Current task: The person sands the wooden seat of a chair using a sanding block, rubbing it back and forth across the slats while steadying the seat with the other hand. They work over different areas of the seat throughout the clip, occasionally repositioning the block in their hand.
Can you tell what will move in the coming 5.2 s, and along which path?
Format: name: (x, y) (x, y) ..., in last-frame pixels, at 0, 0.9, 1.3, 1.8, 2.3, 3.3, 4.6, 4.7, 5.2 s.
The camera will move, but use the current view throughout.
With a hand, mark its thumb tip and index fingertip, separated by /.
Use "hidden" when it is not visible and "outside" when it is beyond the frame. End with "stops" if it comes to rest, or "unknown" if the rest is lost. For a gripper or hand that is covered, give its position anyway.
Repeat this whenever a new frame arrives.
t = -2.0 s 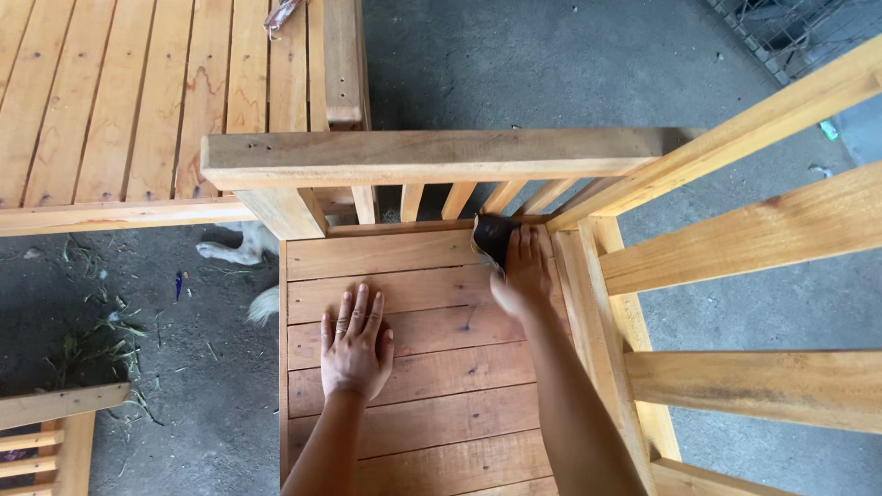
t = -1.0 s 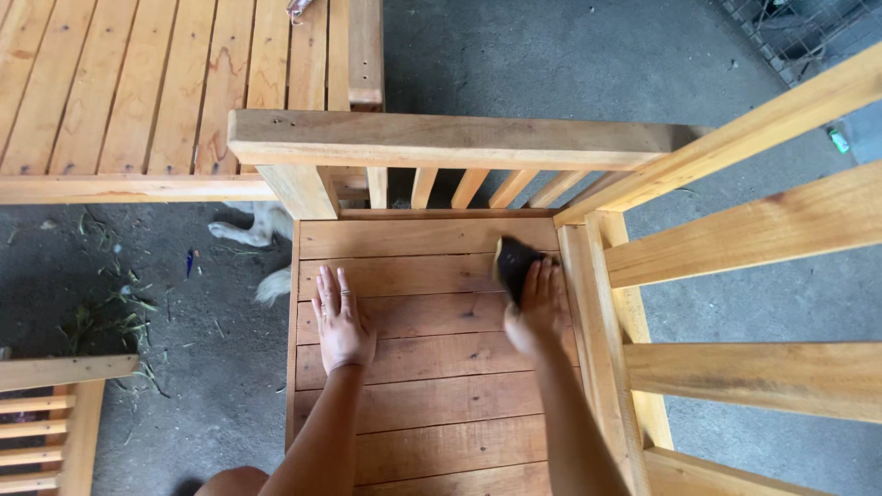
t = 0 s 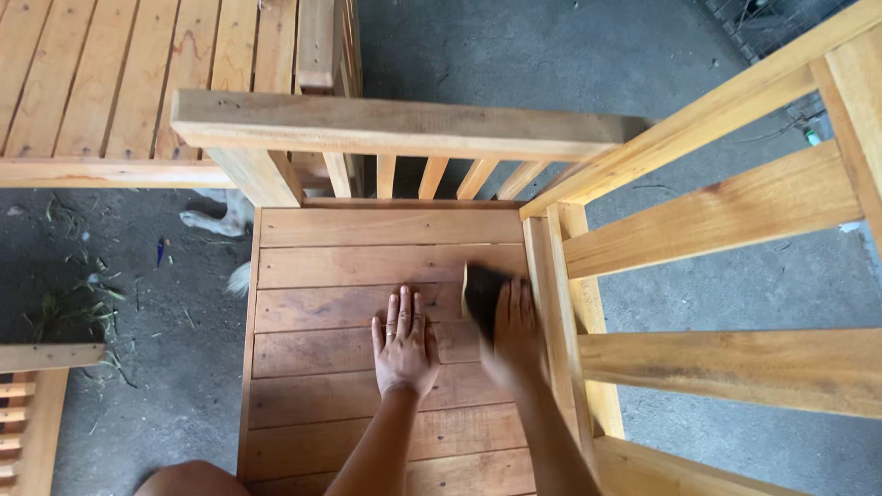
dark folded sandpaper pad: (489, 299) (494, 291) (492, 256) (491, 252) (482, 260) (458, 273) (416, 256) (418, 267) (424, 282)
left hand: (428, 330)/(412, 292) (429, 329)/(413, 290) (428, 325)/(410, 287) (426, 329)/(410, 288) (427, 327)/(410, 289) (422, 329)/(406, 286) (362, 324)/(341, 289) stops
right hand: (485, 327)/(510, 284) (493, 327)/(514, 281) (485, 288)/(510, 247) (480, 287)/(509, 248) (476, 287)/(502, 249) (455, 302)/(479, 259) (414, 284)/(436, 242) (420, 296)/(435, 251) (425, 305)/(444, 262)

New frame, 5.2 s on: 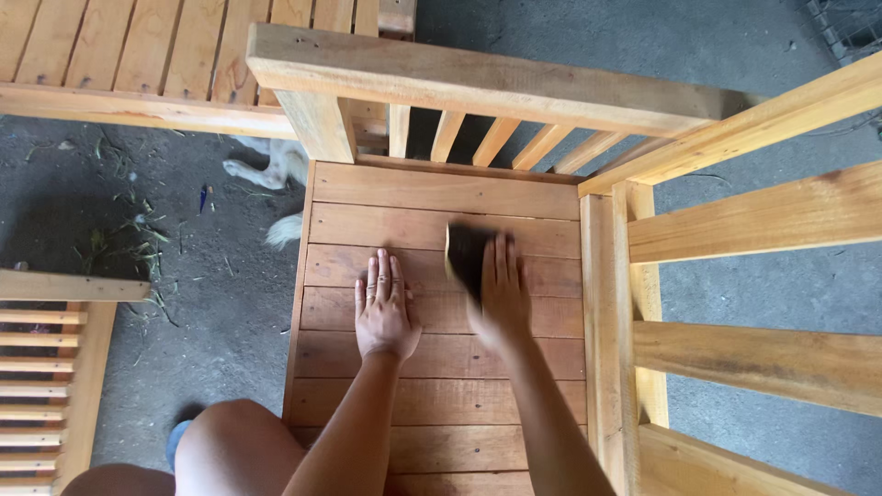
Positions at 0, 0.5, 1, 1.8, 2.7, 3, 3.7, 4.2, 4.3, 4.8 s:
dark folded sandpaper pad: (473, 256) (490, 291) (498, 303) (529, 315) (501, 259) (525, 218) (496, 262) (373, 231) (358, 234) (68, 185)
left hand: (406, 295)/(389, 257) (405, 295)/(388, 258) (405, 294)/(387, 256) (448, 314)/(420, 268) (530, 285)/(525, 245) (550, 242)/(548, 204) (517, 296)/(522, 259) (402, 243)/(395, 218) (383, 244)/(377, 215) (67, 229)/(29, 170)
right hand: (471, 279)/(495, 238) (482, 321)/(511, 278) (495, 325)/(521, 284) (517, 343)/(511, 322) (523, 326)/(543, 291) (523, 333)/(541, 294) (520, 323)/(548, 286) (528, 309)/(546, 273) (526, 300)/(543, 266) (102, 223)/(35, 113)

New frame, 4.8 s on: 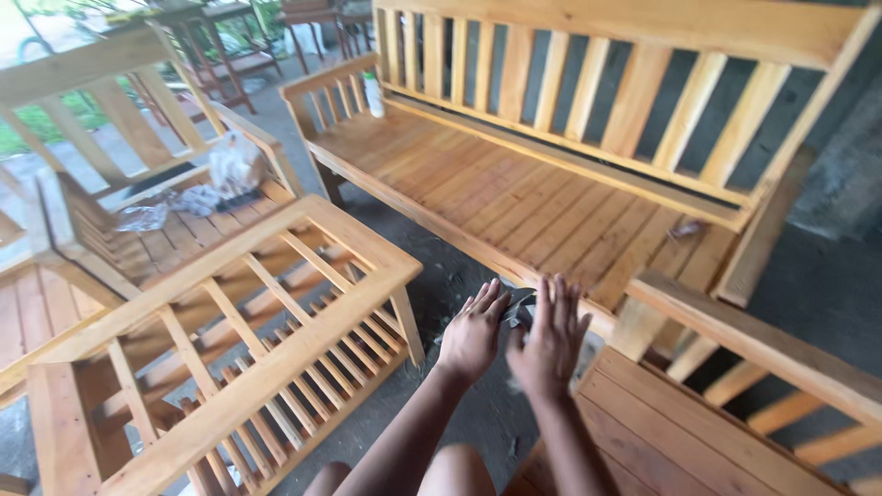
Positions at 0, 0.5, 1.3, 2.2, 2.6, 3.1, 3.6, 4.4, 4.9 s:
dark folded sandpaper pad: (513, 306) (497, 300) (486, 286) (583, 466) (602, 403) (584, 434) (585, 432) (589, 430) (591, 424)
left hand: (496, 323)/(505, 293) (489, 306)/(488, 307) (481, 288)/(489, 285) outside/(591, 453) (622, 438)/(621, 399) (603, 471)/(602, 428) (606, 469)/(603, 426) (607, 470)/(605, 423) (615, 456)/(609, 417)
right hand: (519, 329)/(545, 278) (499, 315)/(525, 278) (502, 265)/(507, 267) (663, 477)/(692, 459) (664, 495)/(693, 476) stops

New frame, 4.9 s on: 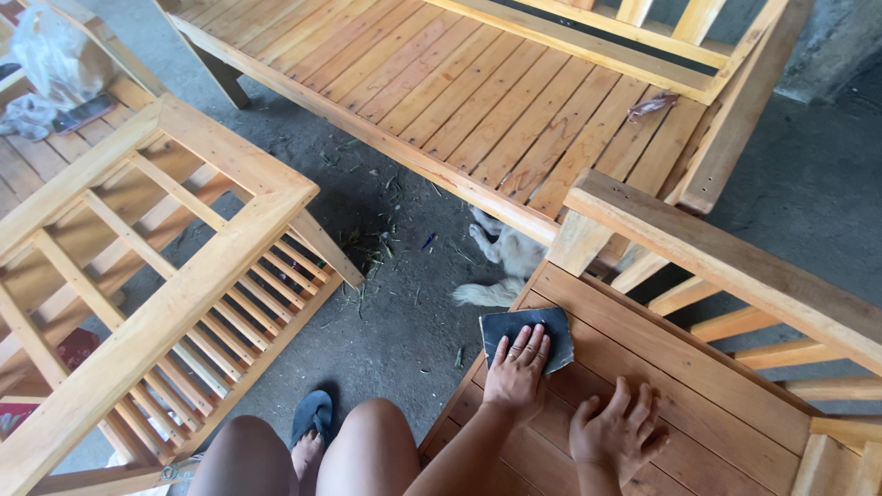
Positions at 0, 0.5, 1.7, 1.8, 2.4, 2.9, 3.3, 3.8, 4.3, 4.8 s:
dark folded sandpaper pad: (526, 343) (523, 358) (514, 315) (503, 342) (517, 333) (522, 312) (519, 333) (524, 323) (521, 335) (521, 340)
left hand: (549, 373)/(546, 334) (546, 390)/(543, 348) (538, 341)/(536, 305) (524, 375)/(523, 335) (541, 363)/(538, 325) (549, 338)/(547, 308) (542, 364)/(541, 328) (546, 351)/(544, 320) (545, 364)/(541, 330) (541, 373)/(539, 337)

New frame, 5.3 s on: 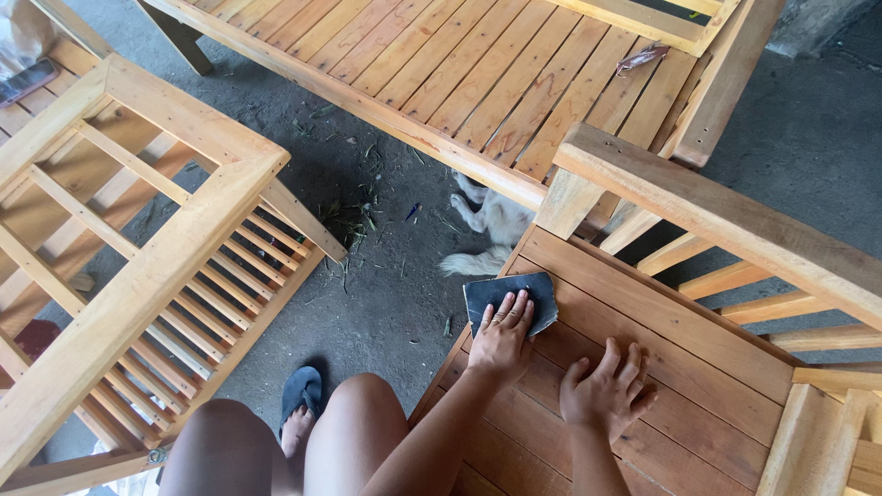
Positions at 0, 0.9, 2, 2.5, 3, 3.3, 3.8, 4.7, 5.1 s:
dark folded sandpaper pad: (510, 306) (504, 325) (501, 351) (528, 299) (520, 340) (502, 371) (498, 371) (558, 394) (589, 439)
left hand: (532, 338)/(529, 301) (531, 358)/(525, 318) (522, 391)/(522, 344) (554, 331)/(551, 292) (545, 371)/(543, 333) (521, 405)/(524, 372) (517, 405)/(518, 373) (572, 379)/(574, 403) (566, 426)/(587, 445)
right hand: (586, 360)/(613, 338) (587, 359)/(612, 339) (582, 368)/(608, 340) (583, 363)/(609, 336) (586, 355)/(610, 328) (589, 352)/(615, 323) (587, 351)/(613, 323) (522, 447)/(574, 384) (564, 466)/(627, 424)

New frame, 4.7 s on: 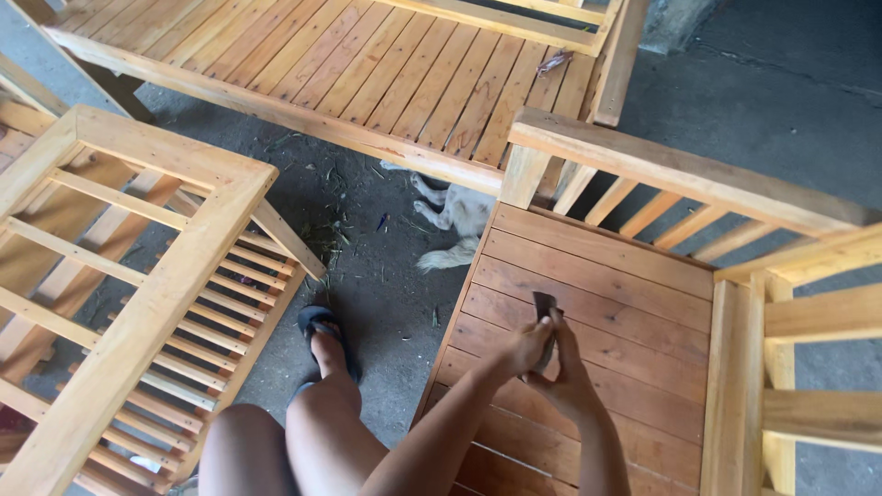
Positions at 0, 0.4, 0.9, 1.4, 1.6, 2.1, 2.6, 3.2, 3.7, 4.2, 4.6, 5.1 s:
dark folded sandpaper pad: (544, 327) (575, 351) (506, 385) (509, 382) (576, 363) (557, 351) (566, 316) (559, 351) (559, 311) (558, 323) (559, 295) (551, 359)
left hand: (552, 312)/(557, 336) (556, 344)/(575, 361) (454, 348)/(458, 335) (471, 312)/(462, 299) (486, 312)/(465, 283) (486, 308)/(462, 278) stops
right hand: (525, 375)/(556, 311) (561, 380)/(601, 328) (464, 393)/(485, 357) (474, 388)/(492, 354) (546, 373)/(572, 339) (517, 352)/(539, 317) (524, 305)/(547, 277) (515, 344)/(536, 313) (517, 302)/(536, 275) (517, 315)/(537, 286) (518, 288)/(536, 260) (508, 355)/(526, 319)

